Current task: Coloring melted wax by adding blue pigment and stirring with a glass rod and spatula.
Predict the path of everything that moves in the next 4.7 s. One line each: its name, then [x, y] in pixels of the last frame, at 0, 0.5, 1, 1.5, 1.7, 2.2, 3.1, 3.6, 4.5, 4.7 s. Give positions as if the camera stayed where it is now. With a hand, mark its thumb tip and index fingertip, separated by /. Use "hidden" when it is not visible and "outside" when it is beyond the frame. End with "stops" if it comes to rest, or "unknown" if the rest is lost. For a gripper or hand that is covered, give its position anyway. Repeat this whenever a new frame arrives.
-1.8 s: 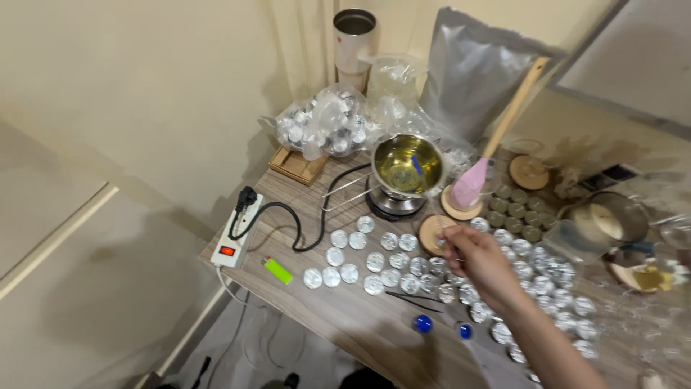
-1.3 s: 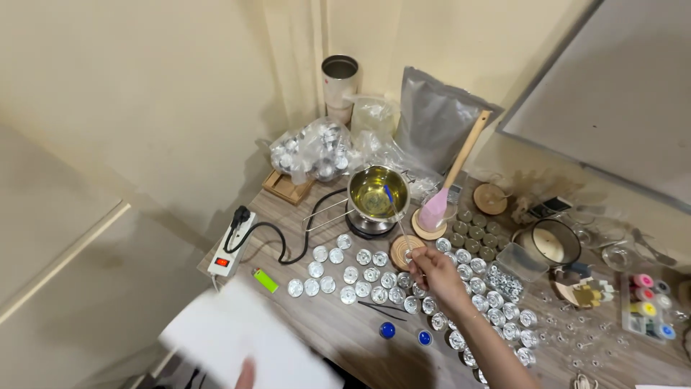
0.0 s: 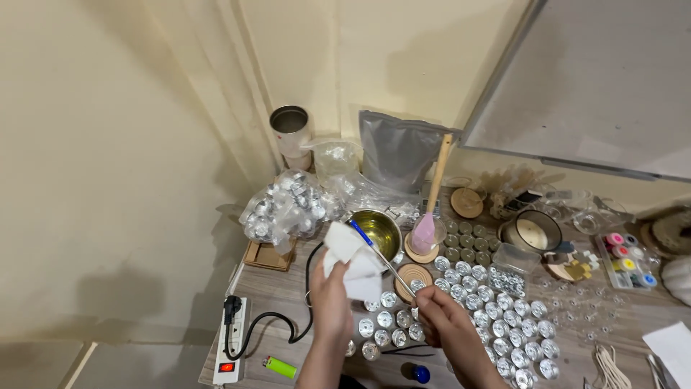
glass stirring rod: [389, 266] [380, 273] [385, 284] [395, 303] [400, 301] [419, 314] [398, 285] [402, 295] [391, 302] [395, 297]
white paper tissue: [354, 263] [369, 246] [363, 246] [375, 250] [377, 250] [366, 249] [378, 256] [384, 253] [371, 261] [369, 256]
left hand: [341, 261]/[337, 244] [343, 260]/[354, 235] [349, 259]/[357, 245] [362, 268]/[371, 252] [361, 268]/[370, 250] [345, 265]/[356, 247] [349, 268]/[361, 243] [360, 272]/[373, 238] [361, 271]/[375, 257] [359, 262]/[382, 262]
right hand: [422, 299]/[418, 306] [417, 302]/[404, 310] [406, 311]/[400, 311] [417, 321]/[409, 331] [420, 327]/[420, 327] [435, 329]/[442, 322] [426, 334]/[419, 334] [425, 329]/[410, 336] [411, 328]/[398, 340] [413, 327]/[400, 322]

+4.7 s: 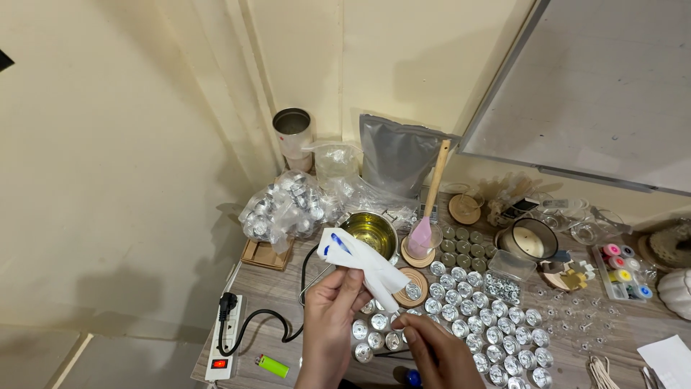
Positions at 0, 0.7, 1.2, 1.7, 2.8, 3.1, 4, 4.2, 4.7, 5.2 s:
glass stirring rod: [387, 305] [395, 315] [400, 325] [404, 321] [418, 331] [423, 324] [370, 340] [368, 341] [384, 327] [379, 339]
white paper tissue: [362, 263] [360, 263] [363, 261] [369, 258] [359, 270] [361, 275] [312, 278] [315, 277] [317, 276] [329, 275]
left hand: [352, 269]/[375, 270] [345, 263]/[368, 260] [344, 263]/[364, 257] [347, 257]/[364, 251] [359, 278]/[370, 267] [342, 276]/[362, 271] [304, 288]/[321, 281] [312, 286]/[326, 281] [309, 281]/[322, 279] [316, 282]/[328, 271]
right hand: [404, 336]/[391, 331] [418, 343]/[410, 353] [433, 351]/[427, 366] [435, 355]/[433, 361] [450, 375]/[441, 360] [470, 357]/[466, 330] [405, 357]/[390, 370] [396, 369]/outside [413, 352]/[413, 334] [405, 365]/[403, 386]

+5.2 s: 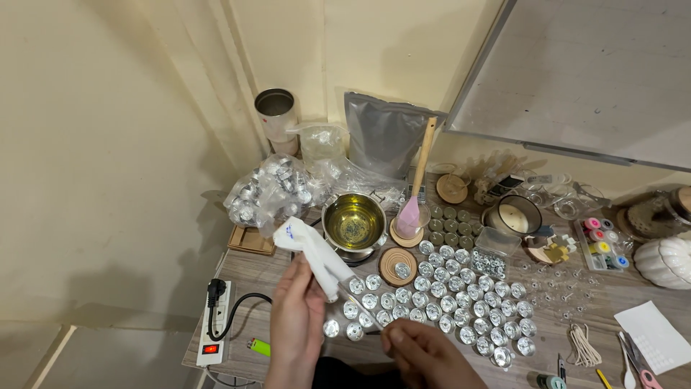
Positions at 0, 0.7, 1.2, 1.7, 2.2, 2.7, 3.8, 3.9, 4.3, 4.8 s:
glass stirring rod: [366, 313] [388, 297] [381, 310] [381, 311] [387, 312] [391, 310] [400, 302] [397, 303] [394, 308] [400, 309]
white paper tissue: [314, 253] [342, 253] [336, 255] [333, 259] [329, 256] [327, 256] [342, 260] [343, 262] [343, 264] [354, 270]
left hand: [301, 261]/[314, 249] [330, 266]/[347, 257] [333, 269]/[341, 256] [329, 271]/[334, 260] [328, 268]/[335, 259] [319, 261]/[330, 251] [359, 279]/[361, 266] [364, 282]/[364, 269] [351, 278]/[352, 269] [361, 290]/[361, 276]
right hand: [391, 336]/[389, 356] [420, 327]/[408, 344] [413, 336]/[406, 358] [421, 347]/[422, 370] [423, 333]/[416, 352] [435, 346]/[437, 373] [427, 342]/[422, 336] [425, 343]/[421, 337] [422, 346]/[423, 335] [426, 344]/[427, 331]

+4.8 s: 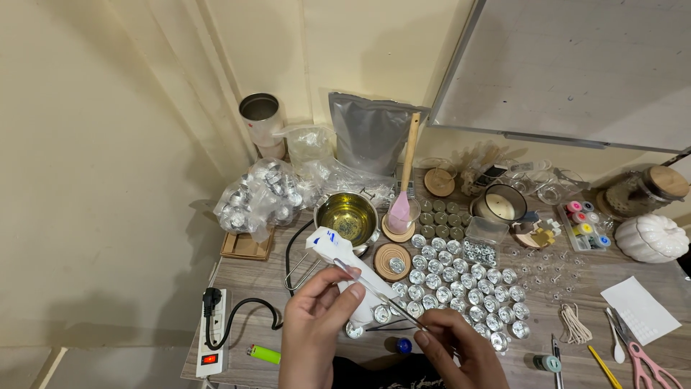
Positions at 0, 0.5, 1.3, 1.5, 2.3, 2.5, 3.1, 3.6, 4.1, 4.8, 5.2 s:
glass stirring rod: [395, 306] [424, 300] [459, 309] [464, 297] [632, 383] outside outside [565, 299] [537, 269] [546, 270] [576, 260]
white paper tissue: [348, 270] [321, 268] [327, 311] [343, 326] [444, 317] [505, 343] [603, 383] [498, 288] [432, 311] [456, 302] [509, 309]
left hand: [356, 289]/[355, 276] [331, 287]/[323, 273] [323, 325]/[328, 304] [318, 322]/[343, 309] [425, 294]/[448, 298] [487, 317]/[506, 319] [596, 382]/[598, 372] [497, 293]/[500, 288] [430, 316]/[430, 306] [453, 306]/[453, 299] [503, 313]/[507, 311]
right hand: [423, 338]/[424, 326] [447, 319]/[445, 306] [497, 315]/[486, 307] [519, 316]/[503, 304] outside outside outside [581, 324]/[573, 321] [554, 279]/[549, 276] [565, 279]/[562, 272] [588, 296]/[578, 290]

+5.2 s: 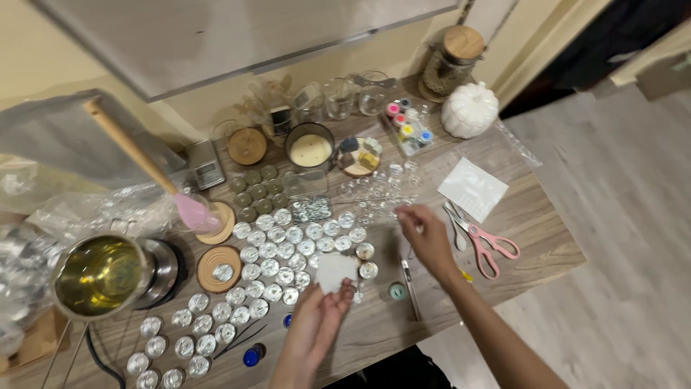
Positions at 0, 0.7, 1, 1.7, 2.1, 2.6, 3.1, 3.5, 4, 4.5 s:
white paper tissue: [336, 272] [482, 322] hidden hidden hidden hidden hidden hidden hidden hidden
pink spatula with wooden handle: [157, 173] [157, 173] [157, 173] [157, 173] [289, 167] [201, 189] [124, 201] [169, 192] [169, 196] [149, 187]
left hand: [327, 282]/[338, 272] [511, 315]/[512, 297] [488, 308]/[491, 292] [307, 298]/[313, 288] [153, 373]/[148, 358] [150, 349]/[104, 327] [132, 324]/[121, 319] [143, 316]/[137, 311] [149, 318]/[144, 312] [149, 315]/[145, 310]
right hand: [403, 219]/[397, 213] [487, 330]/[491, 328] [458, 316]/[458, 325] [465, 279]/[464, 272] [287, 150]/[314, 137] [247, 163]/[256, 160] [138, 201]/[142, 194] [187, 176]/[185, 180] [177, 183]/[177, 191] [157, 181]/[163, 186]

